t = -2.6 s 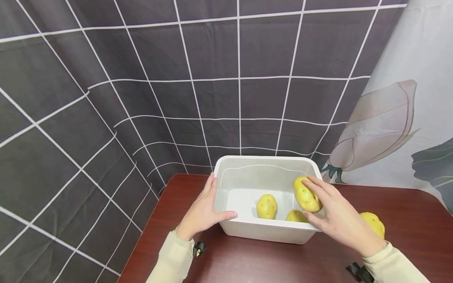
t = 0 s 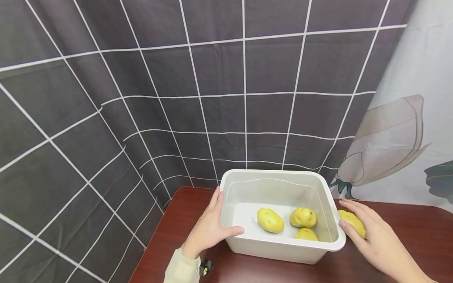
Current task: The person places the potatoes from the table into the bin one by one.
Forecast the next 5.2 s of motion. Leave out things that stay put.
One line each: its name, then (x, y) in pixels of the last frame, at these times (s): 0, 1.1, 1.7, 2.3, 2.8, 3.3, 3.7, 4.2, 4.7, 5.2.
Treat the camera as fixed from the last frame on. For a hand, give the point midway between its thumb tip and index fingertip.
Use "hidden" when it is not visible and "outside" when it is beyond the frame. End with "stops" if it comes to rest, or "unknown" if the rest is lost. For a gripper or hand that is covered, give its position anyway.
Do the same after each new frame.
right hand: (344, 213) (375, 231) (384, 235) (386, 236) (386, 239) (385, 240) (387, 240) (387, 241) stops

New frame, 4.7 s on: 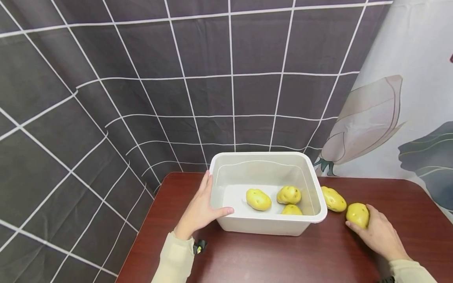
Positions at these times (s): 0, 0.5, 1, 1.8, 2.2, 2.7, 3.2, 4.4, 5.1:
large plump yellow potato: (357, 216) (359, 216) (362, 214) (363, 213) (364, 212) (364, 209) (364, 207) (363, 200) (362, 198)
right hand: (363, 214) (365, 215) (368, 214) (369, 212) (369, 210) (368, 208) (368, 205) (365, 197) (363, 196)

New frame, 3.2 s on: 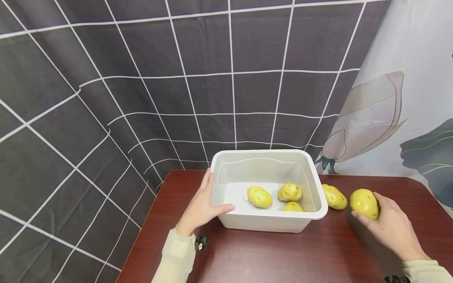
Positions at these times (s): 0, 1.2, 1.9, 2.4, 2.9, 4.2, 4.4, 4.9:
large plump yellow potato: (365, 204) (363, 197) (362, 195) (360, 193) (356, 191) (346, 188) (343, 188) (336, 186)
right hand: (369, 203) (366, 195) (364, 193) (361, 191) (359, 188) (349, 187) (346, 186) (338, 184)

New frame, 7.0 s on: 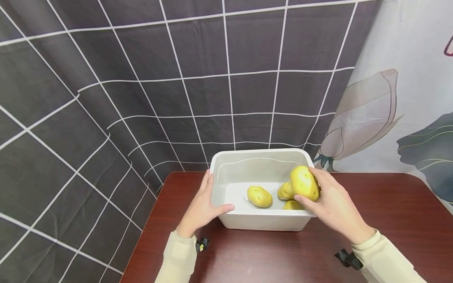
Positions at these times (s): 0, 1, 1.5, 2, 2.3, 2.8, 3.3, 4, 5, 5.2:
large plump yellow potato: (305, 185) (289, 186) (283, 186) (279, 186) (278, 187) (275, 193) (272, 203) stops
right hand: (304, 184) (290, 185) (284, 185) (281, 185) (280, 186) (281, 188) (282, 186) (285, 184) (315, 177) (317, 177)

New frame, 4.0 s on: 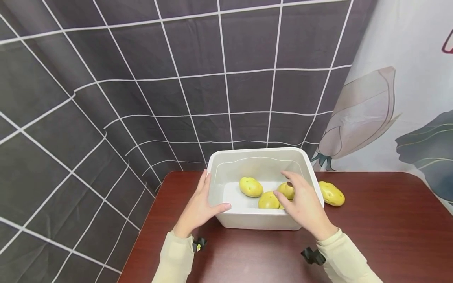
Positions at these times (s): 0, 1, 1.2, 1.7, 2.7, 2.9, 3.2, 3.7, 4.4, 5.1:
right hand: (282, 183) (311, 176) (314, 176) (324, 175) (332, 177) (333, 178) (333, 179) (334, 182) (331, 186) (330, 189)

